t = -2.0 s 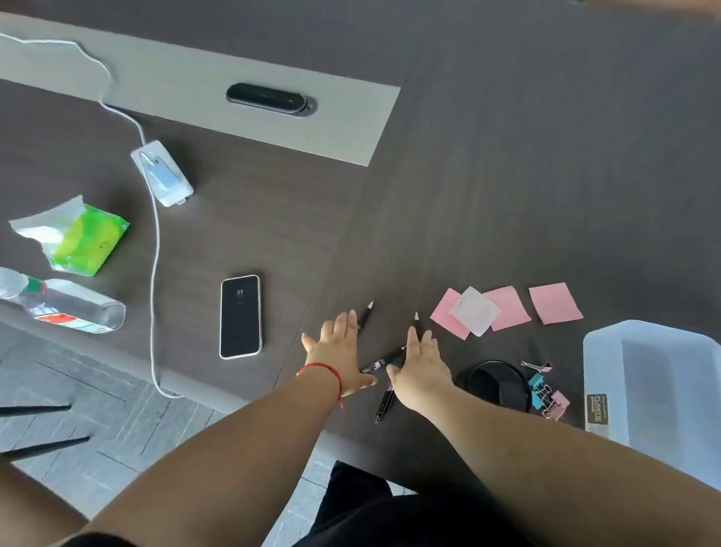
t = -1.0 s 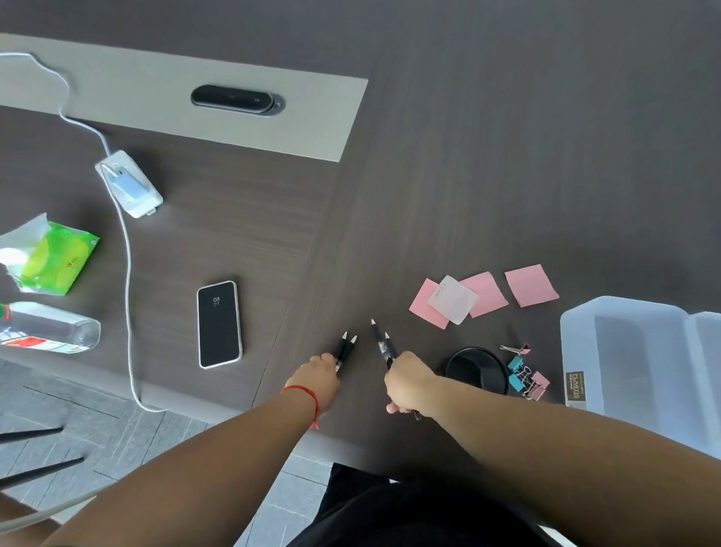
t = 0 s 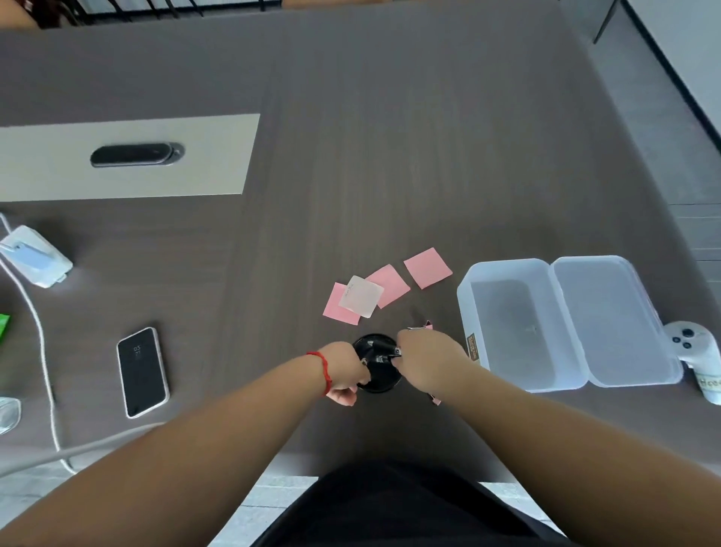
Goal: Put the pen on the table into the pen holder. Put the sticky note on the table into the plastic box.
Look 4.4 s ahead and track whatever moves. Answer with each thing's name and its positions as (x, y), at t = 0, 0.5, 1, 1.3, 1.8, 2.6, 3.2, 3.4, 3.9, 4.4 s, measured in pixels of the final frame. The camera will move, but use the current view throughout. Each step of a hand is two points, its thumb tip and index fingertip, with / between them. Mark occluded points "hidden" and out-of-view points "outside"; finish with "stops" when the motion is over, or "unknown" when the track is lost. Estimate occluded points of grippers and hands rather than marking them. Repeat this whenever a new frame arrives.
pair of black pens: (390, 356) (381, 361) (393, 373) stops
pink and pale sticky notes: (354, 299) (354, 299) (354, 299) (354, 299) (356, 300) (334, 289) (363, 294) (364, 293) (393, 278) (506, 285)
pink sticky note: (388, 285) (388, 285) (388, 285) (388, 285) (374, 278) (381, 283) (361, 284) (362, 283) (392, 266) hidden
pink sticky note: (428, 267) (428, 267) (428, 267) (428, 267) (428, 267) (428, 267) (426, 262) (430, 263) (404, 246) (507, 280)
left hand: (358, 380)/(359, 383) (359, 383)/(352, 384) (351, 339)/(338, 347) (337, 318)/(329, 323) (355, 306)/(324, 300) (327, 292)/(324, 285) (357, 288)/(357, 281) (358, 287)/(357, 279) (385, 253)/(401, 256) (494, 288)/(507, 278)
right hand: (401, 355)/(405, 352) (393, 361)/(386, 343) (462, 318)/(453, 307) (422, 300)/(419, 286) (375, 291)/(379, 279) (385, 279)/(394, 285) (408, 276)/(424, 262) (428, 283)/(426, 264) (411, 264)/(413, 263) (524, 293)/(514, 290)

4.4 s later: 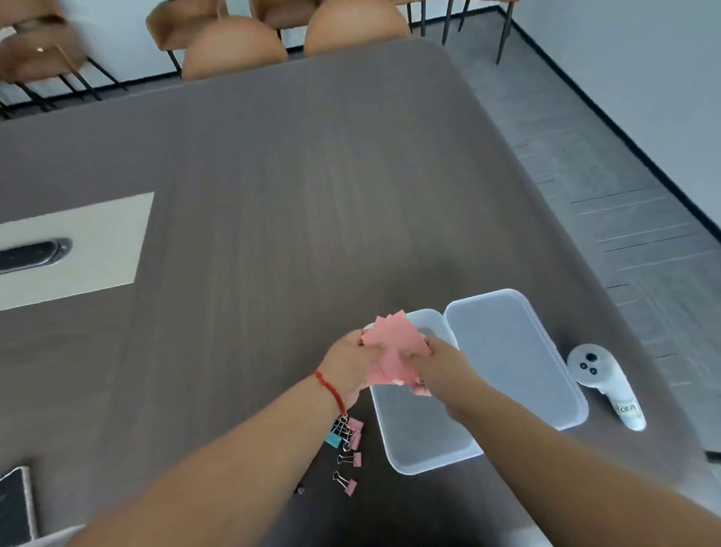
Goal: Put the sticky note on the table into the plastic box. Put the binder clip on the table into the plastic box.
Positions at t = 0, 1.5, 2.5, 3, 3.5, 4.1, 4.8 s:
pink sticky note: (394, 343) (396, 358) stops
bunch of teal and pink binder clips: hidden (344, 427) (334, 411) (369, 372) (415, 407) (403, 408) (403, 408)
bunch of teal and pink binder clips: (346, 439) (349, 443) (344, 434) (427, 398) (435, 397) (433, 412) (433, 412)
pink binder clip: (347, 485) (347, 485) (347, 485) (347, 485) (347, 485) (349, 459) (352, 426)
left hand: (378, 357)/(386, 345) (323, 450)/(350, 402) (317, 407)/(319, 406) (365, 378)/(362, 376) (412, 403)/(402, 397) (360, 347)/(369, 345) (323, 364)/(329, 365)
right hand: (406, 359)/(400, 355) (342, 512)/(345, 445) (346, 465)/(345, 448) (423, 420)/(417, 420) (438, 428)/(435, 426) (341, 503)/(341, 477) (345, 432)/(344, 427)

